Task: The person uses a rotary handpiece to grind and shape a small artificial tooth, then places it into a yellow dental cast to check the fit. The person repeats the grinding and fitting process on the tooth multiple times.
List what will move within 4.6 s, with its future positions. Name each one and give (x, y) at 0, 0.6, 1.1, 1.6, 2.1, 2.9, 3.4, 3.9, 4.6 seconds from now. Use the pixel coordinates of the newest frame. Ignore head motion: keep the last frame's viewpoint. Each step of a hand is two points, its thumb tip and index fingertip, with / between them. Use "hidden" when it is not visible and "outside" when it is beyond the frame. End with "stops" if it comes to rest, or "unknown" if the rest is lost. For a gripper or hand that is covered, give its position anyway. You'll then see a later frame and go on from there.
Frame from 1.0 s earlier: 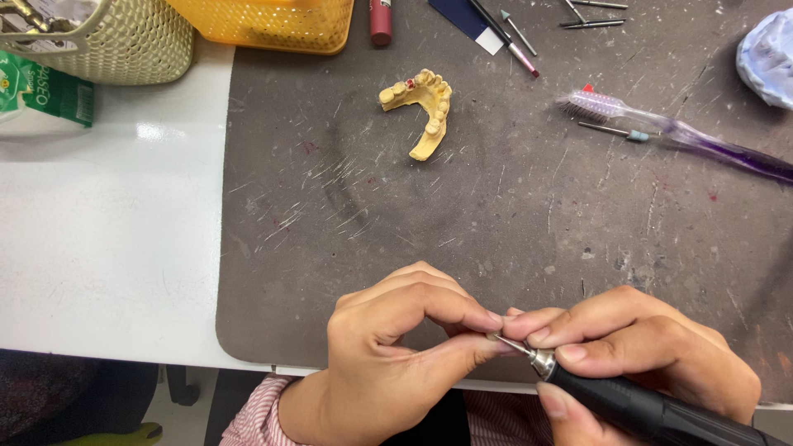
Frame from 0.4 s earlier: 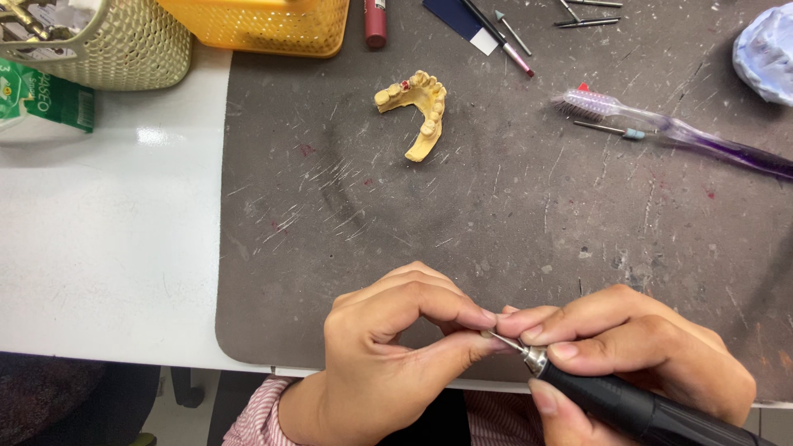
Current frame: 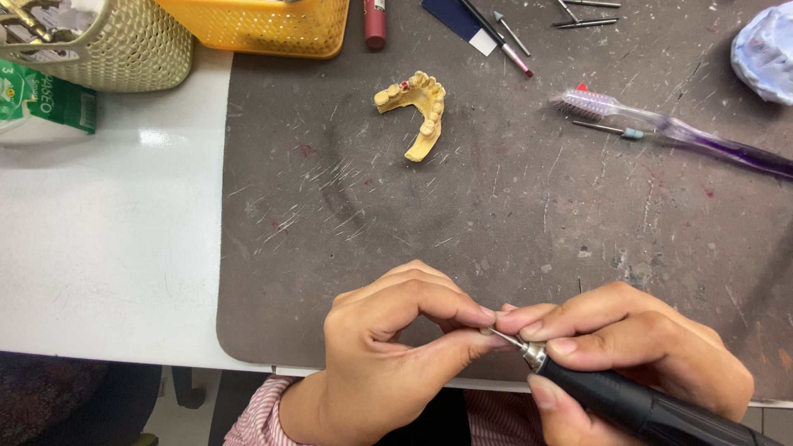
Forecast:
black rotary handpiece: (626, 404) (652, 406) (645, 409) (647, 415) (641, 414) (638, 415) (754, 408) outside outside
small artificial tooth: (486, 331) (489, 338) (486, 338) (486, 338) (485, 337) (483, 338) (491, 364) (494, 361) hidden
left hand: (493, 335)/(479, 313) (498, 350)/(478, 325) (498, 352)/(478, 328) (496, 351)/(475, 329) (494, 347)/(473, 328) (491, 348)/(471, 330) (510, 381)/(473, 351) (515, 377)/(482, 350) (521, 379)/(519, 356)
right hand: (529, 366)/(557, 345) (552, 375)/(577, 349) (550, 376)/(575, 350) (549, 376)/(579, 352) (543, 378)/(572, 354) (540, 379)/(570, 357) (674, 379)/(703, 363) (589, 419)/(625, 406) (594, 398)/(627, 373)

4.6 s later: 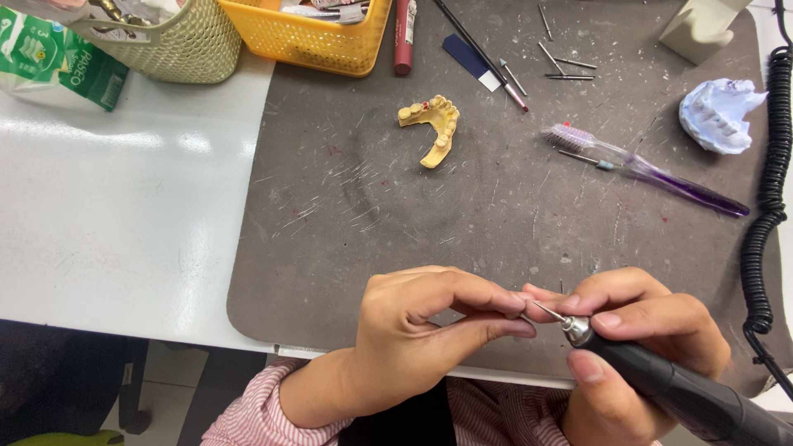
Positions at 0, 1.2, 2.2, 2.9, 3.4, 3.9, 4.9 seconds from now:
black rotary handpiece: (654, 377) (654, 386) (642, 383) (625, 377) (626, 376) (629, 391) (628, 390)
small artificial tooth: hidden (516, 303) (511, 297) (505, 300) (503, 300) (506, 312) (505, 317)
left hand: (522, 327)/(522, 303) (506, 314)/(534, 282) (507, 307)/(524, 278) (503, 306)/(519, 279) (503, 309)/(513, 282) (507, 318)/(511, 292) (507, 318)/(509, 302)
right hand: (580, 348)/(606, 325) (576, 354)/(610, 336) (562, 350)/(593, 336) (547, 341)/(578, 323) (554, 351)/(580, 326) (550, 359)/(583, 336) (544, 356)/(583, 337)

